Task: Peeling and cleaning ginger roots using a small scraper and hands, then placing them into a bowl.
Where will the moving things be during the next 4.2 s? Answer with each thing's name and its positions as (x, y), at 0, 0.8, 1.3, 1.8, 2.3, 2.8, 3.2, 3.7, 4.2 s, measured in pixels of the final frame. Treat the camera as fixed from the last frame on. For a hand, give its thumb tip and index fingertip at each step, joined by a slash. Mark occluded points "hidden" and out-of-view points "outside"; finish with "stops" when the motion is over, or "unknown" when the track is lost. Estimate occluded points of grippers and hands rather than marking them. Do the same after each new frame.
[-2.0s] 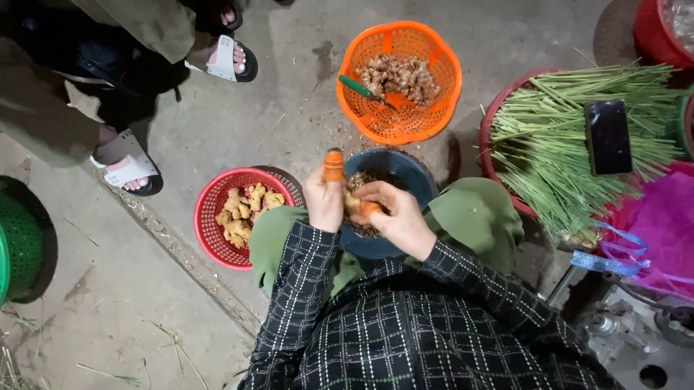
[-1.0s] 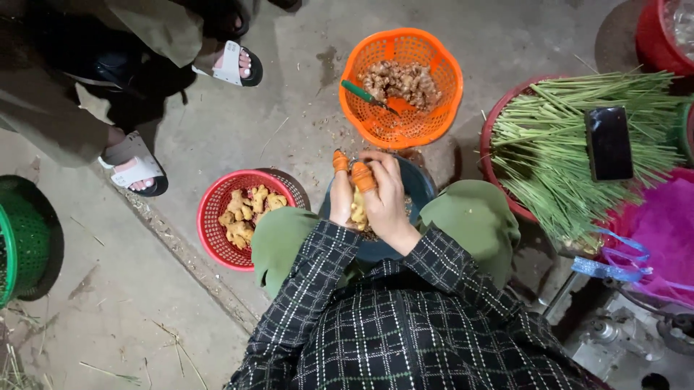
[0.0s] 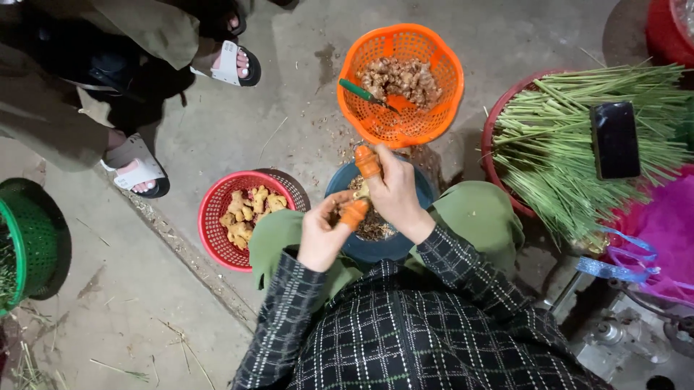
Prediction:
partly peeled ginger root: (361, 193) (369, 206) (371, 204) (369, 196) (383, 186) (410, 148) (418, 149) (406, 161) (402, 171)
left hand: (359, 207)/(359, 194) (355, 217)/(358, 203) (345, 221)/(362, 201) (363, 219)/(361, 198) (372, 211)/(370, 188) (398, 171)/(397, 141) (389, 179)/(391, 152) (387, 189)/(384, 162) (389, 196)/(388, 164)
right hand: (364, 157)/(370, 172) (360, 168)/(353, 176) (356, 162)/(354, 191) (374, 165)/(367, 174) (380, 155)/(374, 162) (434, 106)/(403, 137) (451, 97)/(420, 137) (441, 118)/(402, 157) (421, 139)/(403, 169)

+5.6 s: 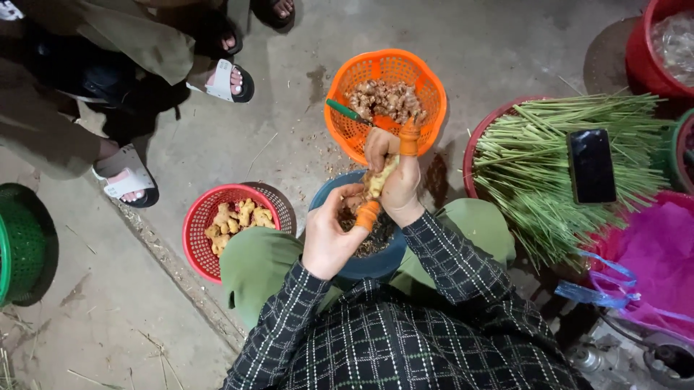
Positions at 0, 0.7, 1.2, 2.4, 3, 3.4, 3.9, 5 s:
partly peeled ginger root: (380, 179) (381, 183) (363, 189) (336, 204) (340, 202) (339, 200) (341, 192) (349, 192)
left hand: (367, 213)/(361, 187) (365, 214)/(365, 191) (350, 216)/(353, 193) (325, 232)/(327, 202) (320, 225)/(326, 204) (326, 230)/(326, 204) (316, 222)/(327, 204) (315, 210)/(315, 188)
right hand: (416, 142)/(375, 172) (415, 144)/(377, 176) (374, 159)/(359, 183) (342, 179)/(327, 205) (354, 178)/(335, 203) (356, 168)/(335, 196) (366, 146)/(341, 180) (370, 132)/(347, 170)

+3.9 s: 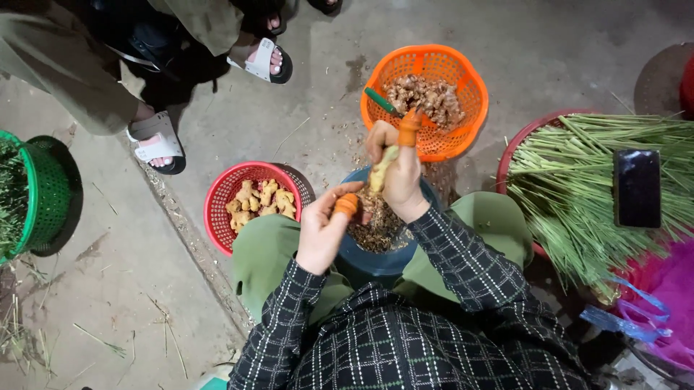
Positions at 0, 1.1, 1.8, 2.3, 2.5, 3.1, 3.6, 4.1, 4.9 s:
partly peeled ginger root: (381, 172) (389, 173) (352, 158) (358, 156) (359, 155) (364, 159) (366, 159) (363, 162) (334, 174)
left hand: (349, 201)/(362, 185) (349, 189)/(351, 168) (327, 152)/(333, 131) (352, 162)/(345, 126) (340, 159)/(341, 134) (348, 159)/(346, 134) (352, 169)/(346, 140) (318, 160)/(345, 171) (293, 146)/(324, 168)
right hand: (416, 126)/(382, 161) (421, 113)/(391, 151) (367, 143)/(362, 139) (368, 141)/(349, 158) (367, 143)/(353, 151) (378, 140)/(356, 141) (382, 138)/(356, 147) (382, 135)/(349, 153) (354, 191)/(340, 162)

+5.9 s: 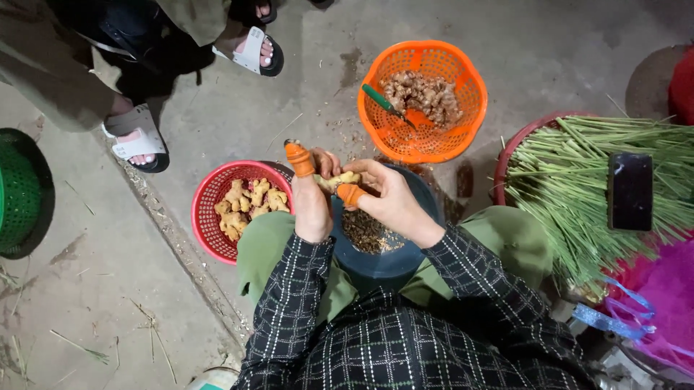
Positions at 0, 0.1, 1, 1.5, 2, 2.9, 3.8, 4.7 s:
partly peeled ginger root: (336, 181) (332, 182) (334, 183) (329, 188) (327, 184) (356, 154) (335, 159) (335, 157)
left hand: (296, 154)/(329, 176) (287, 154)/(322, 175) (303, 147)/(328, 174) (283, 144)/(309, 172) (282, 143)/(308, 172) (317, 114)/(347, 147) (288, 119)/(318, 144) (287, 117)/(317, 143)
right hand: (346, 193)/(341, 166) (341, 196)/(337, 171) (350, 197)/(338, 168) (362, 199)/(339, 174) (355, 196)/(339, 168) (359, 168)/(370, 139) (374, 170)/(365, 148) (371, 173)/(370, 149)

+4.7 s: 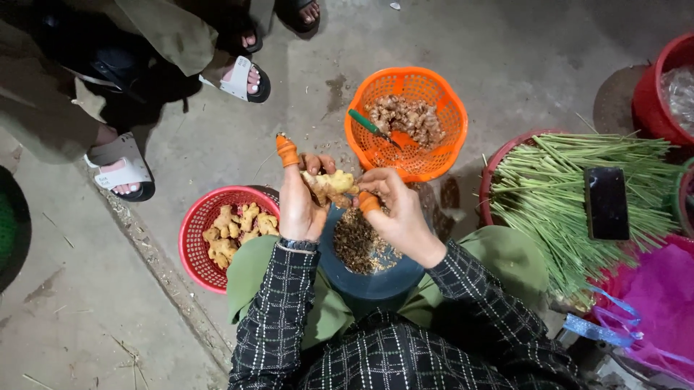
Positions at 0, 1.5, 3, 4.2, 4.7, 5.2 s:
partly peeled ginger root: (330, 184) (326, 193) (322, 201) (339, 190) (368, 168) (384, 128)
left hand: (281, 147)/(311, 172) (278, 149)/(303, 185) (273, 158)/(303, 191) (305, 143)/(338, 157) (366, 111)/(386, 131) (365, 153)/(364, 127)
right hand: (365, 199)/(363, 176) (356, 204)/(364, 187) (351, 218)/(360, 197) (360, 194)/(374, 195) (363, 133)/(361, 132) (404, 105)/(408, 105)

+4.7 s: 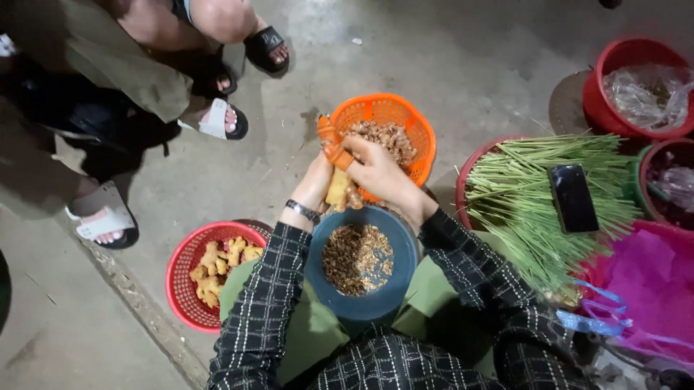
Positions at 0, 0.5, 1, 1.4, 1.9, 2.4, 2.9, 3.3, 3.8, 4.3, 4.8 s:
partly peeled ginger root: (340, 188) (350, 150) (345, 146) (346, 150) (351, 150) (357, 153) (356, 156) (356, 155) (357, 151) (357, 156) (354, 157)
left hand: (333, 136)/(356, 152) (335, 174)/(334, 151) (339, 169)/(331, 144) (339, 173)/(331, 147) (341, 172)/(333, 147) (344, 170)/(336, 144) (344, 172)/(338, 150) (337, 173)/(336, 150) (344, 170)/(350, 161) (341, 178)/(349, 168) (340, 173)/(338, 145)
right hand: (329, 156)/(328, 155) (365, 127)/(369, 127) (362, 130)/(368, 131) (364, 132)/(371, 134) (373, 127)/(376, 132) (374, 118)/(373, 134) (371, 122)/(372, 135) (370, 119)/(372, 135) (381, 121)/(380, 131) (380, 130)/(384, 137) (372, 125)/(373, 136)

